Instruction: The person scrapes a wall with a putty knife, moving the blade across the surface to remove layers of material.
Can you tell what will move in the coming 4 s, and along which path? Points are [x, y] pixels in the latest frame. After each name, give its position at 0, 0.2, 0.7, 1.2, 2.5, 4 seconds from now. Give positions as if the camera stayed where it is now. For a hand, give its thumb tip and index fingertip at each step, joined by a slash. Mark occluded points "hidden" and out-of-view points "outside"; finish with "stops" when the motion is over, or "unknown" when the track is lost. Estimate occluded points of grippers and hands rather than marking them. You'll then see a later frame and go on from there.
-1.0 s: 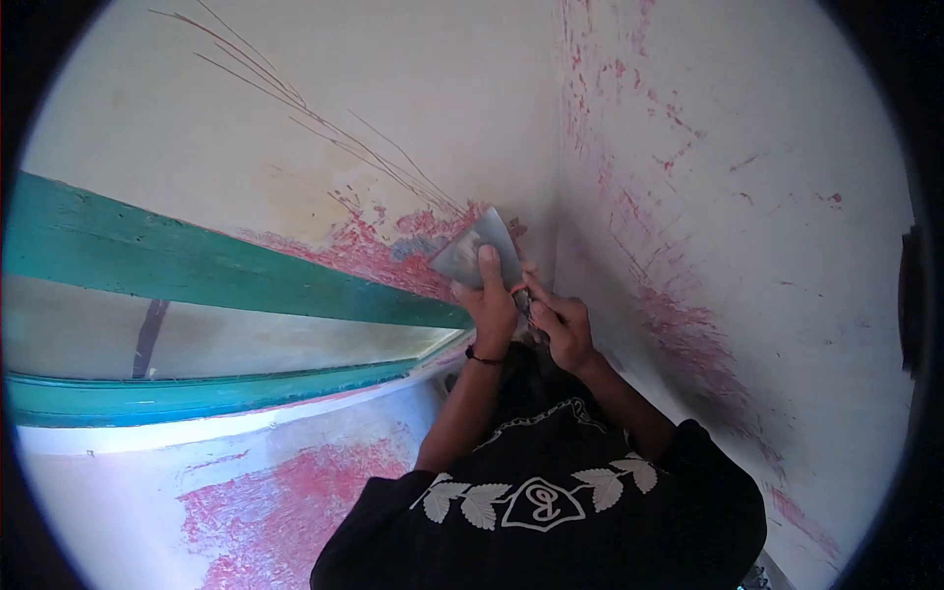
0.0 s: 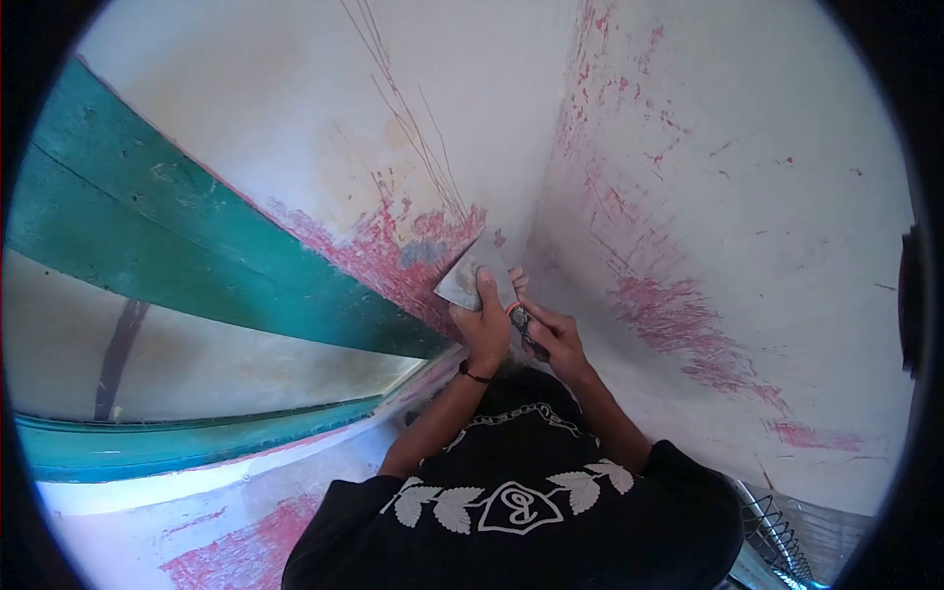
wide metal putty knife: [485, 280] [487, 273] [484, 276] [477, 257] [485, 275] [479, 243]
left hand: [483, 269]/[494, 257] [485, 266]/[498, 256] [480, 265]/[503, 268] [478, 241]/[493, 237] [486, 259]/[495, 260] [477, 229]/[493, 227]
right hand: [532, 321]/[519, 296] [531, 327]/[523, 296] [528, 330]/[520, 302] [533, 304]/[520, 274] [540, 321]/[523, 295] [540, 296]/[525, 266]

